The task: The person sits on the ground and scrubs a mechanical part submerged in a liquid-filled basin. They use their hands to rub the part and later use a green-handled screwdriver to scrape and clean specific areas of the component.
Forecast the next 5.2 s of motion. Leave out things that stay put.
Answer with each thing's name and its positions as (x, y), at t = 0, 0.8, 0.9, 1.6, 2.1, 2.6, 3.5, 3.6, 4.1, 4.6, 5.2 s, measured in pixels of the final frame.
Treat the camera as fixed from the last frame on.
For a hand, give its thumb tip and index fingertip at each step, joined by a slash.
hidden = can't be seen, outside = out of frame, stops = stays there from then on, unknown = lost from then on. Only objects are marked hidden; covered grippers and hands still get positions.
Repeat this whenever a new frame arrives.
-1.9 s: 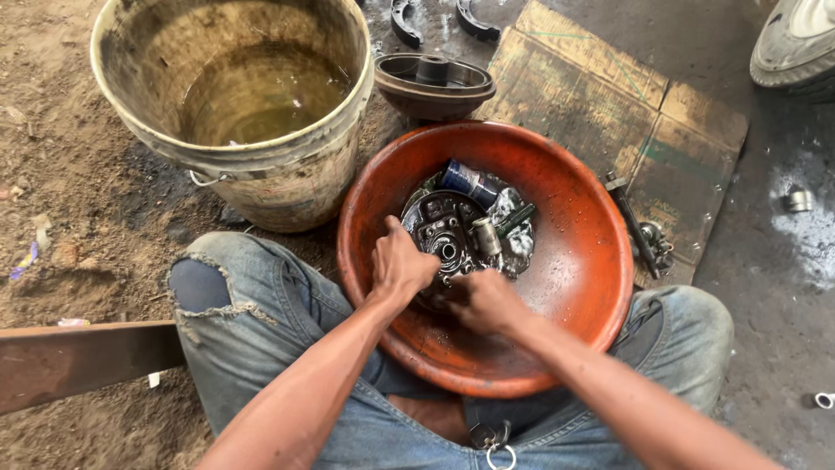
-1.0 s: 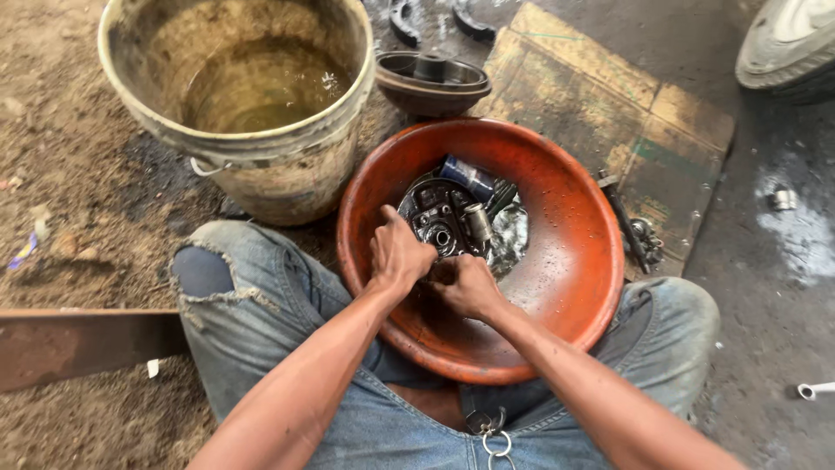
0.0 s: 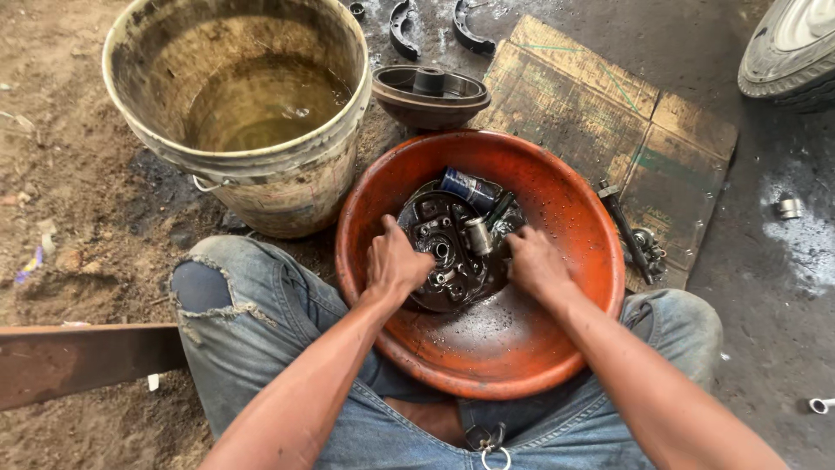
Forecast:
round black brake backing plate: (444, 251) (437, 249) (437, 247) (434, 248) (436, 246) (434, 249) (436, 247) (435, 247) (436, 247) (434, 252) (428, 259)
right hand: (513, 260)/(508, 245) (445, 319)/(436, 292) (458, 312)/(437, 288) (490, 292)/(471, 282) (453, 316)/(431, 297) (466, 316)/(448, 297) (453, 334)/(441, 295) (448, 326)/(429, 291) (504, 280)/(481, 274) (491, 282)/(481, 269) (465, 302)/(447, 291)

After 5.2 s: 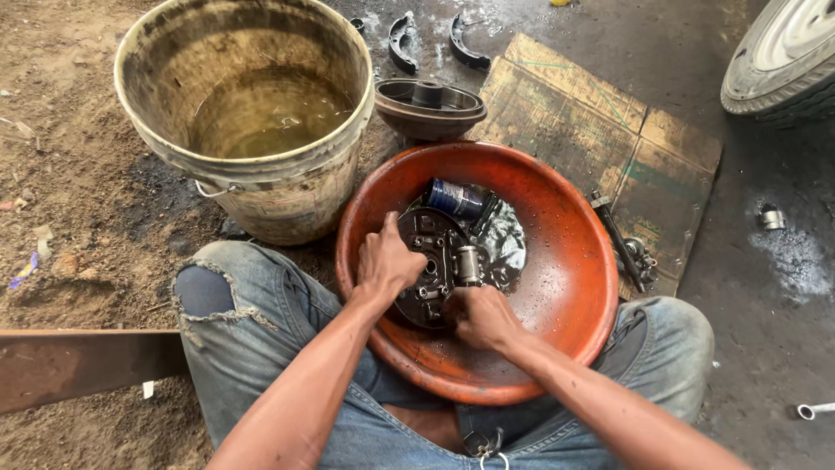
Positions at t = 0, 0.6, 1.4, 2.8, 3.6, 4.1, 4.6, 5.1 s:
right hand: (467, 309)/(449, 298) (456, 291)/(449, 287) (461, 273)/(452, 267) (468, 293)/(471, 290) (479, 283)/(479, 275) (469, 301)/(452, 292) (470, 307)/(451, 295) (494, 305)/(472, 287)

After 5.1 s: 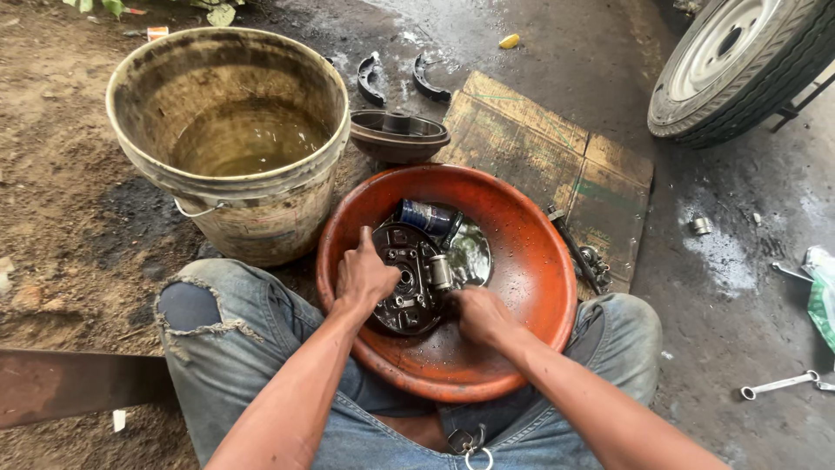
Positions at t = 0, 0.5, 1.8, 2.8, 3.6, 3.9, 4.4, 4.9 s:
left hand: (380, 275)/(359, 224) (383, 273)/(360, 224) (405, 251)/(360, 226) (397, 258)/(353, 238) (394, 262)/(358, 241) (389, 264)/(355, 243) (401, 262)/(368, 248) (408, 287)/(364, 236)
right hand: (468, 310)/(447, 295) (443, 327)/(433, 308) (422, 307)/(412, 301) (400, 321)/(400, 314) (399, 321)/(404, 311) (399, 319)/(402, 315) (483, 260)/(485, 265) (470, 254)/(461, 243)

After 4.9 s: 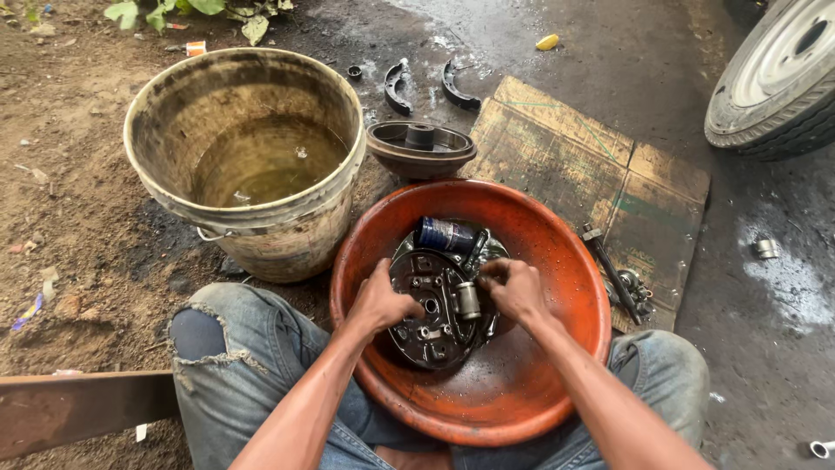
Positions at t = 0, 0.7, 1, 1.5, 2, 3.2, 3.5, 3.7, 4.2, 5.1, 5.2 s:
round black brake backing plate: (432, 307) (436, 310) (436, 312) (440, 314) (443, 316) (445, 311) (443, 315) stops
left hand: (421, 315)/(379, 257) (428, 329)/(391, 258) (431, 328)/(416, 268) (432, 330)/(410, 263) (436, 331)/(402, 261) (434, 326)/(410, 262) (434, 328)/(407, 263) stops
right hand: (490, 280)/(481, 267) (410, 278)/(402, 273) (443, 290)/(417, 282) (438, 287)/(422, 279) (415, 275)/(419, 260) (421, 281)/(424, 250) (431, 261)/(437, 245) (406, 287)/(419, 262) (419, 270)/(426, 255) (431, 264)/(439, 255) (417, 281)/(423, 269)

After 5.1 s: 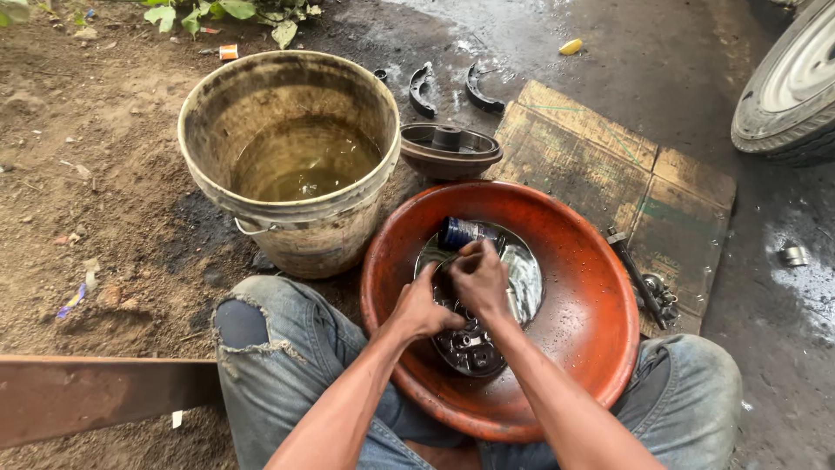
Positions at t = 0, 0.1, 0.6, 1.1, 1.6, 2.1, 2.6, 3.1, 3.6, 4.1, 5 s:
left hand: (459, 324)/(425, 262) (454, 327)/(426, 263) (458, 326)/(424, 265) (458, 323)/(427, 265) (455, 324)/(434, 270) (458, 319)/(438, 269) (462, 326)/(425, 263) (462, 326)/(423, 264) (461, 327)/(426, 264) (460, 326)/(432, 263) (454, 316)/(443, 263)
right hand: (455, 264)/(463, 256) (441, 281)/(447, 270) (524, 289)/(513, 271) (482, 277)/(476, 264) (469, 286)/(455, 270) (463, 282)/(449, 269) (450, 275)/(449, 271) (450, 271)/(455, 263) (452, 270)/(457, 263) (456, 288)/(456, 279) (472, 271)/(459, 264)

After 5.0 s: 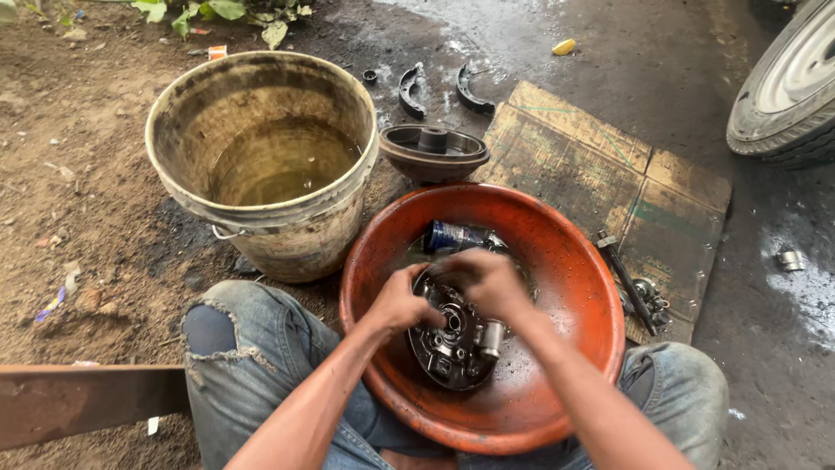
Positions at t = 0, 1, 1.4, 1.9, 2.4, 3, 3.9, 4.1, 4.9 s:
left hand: (439, 321)/(431, 267) (435, 318)/(438, 264) (435, 317)/(435, 263) (432, 315)/(430, 264) (436, 312)/(434, 262) (435, 309)/(425, 259) (426, 303)/(423, 258) stops
right hand: (459, 275)/(446, 268) (451, 268)/(445, 263) (462, 286)/(446, 268) (459, 291)/(450, 266) (445, 284)/(442, 267) (522, 299)/(519, 288) (490, 293)/(471, 278) (490, 305)/(470, 294) (466, 317)/(471, 306)

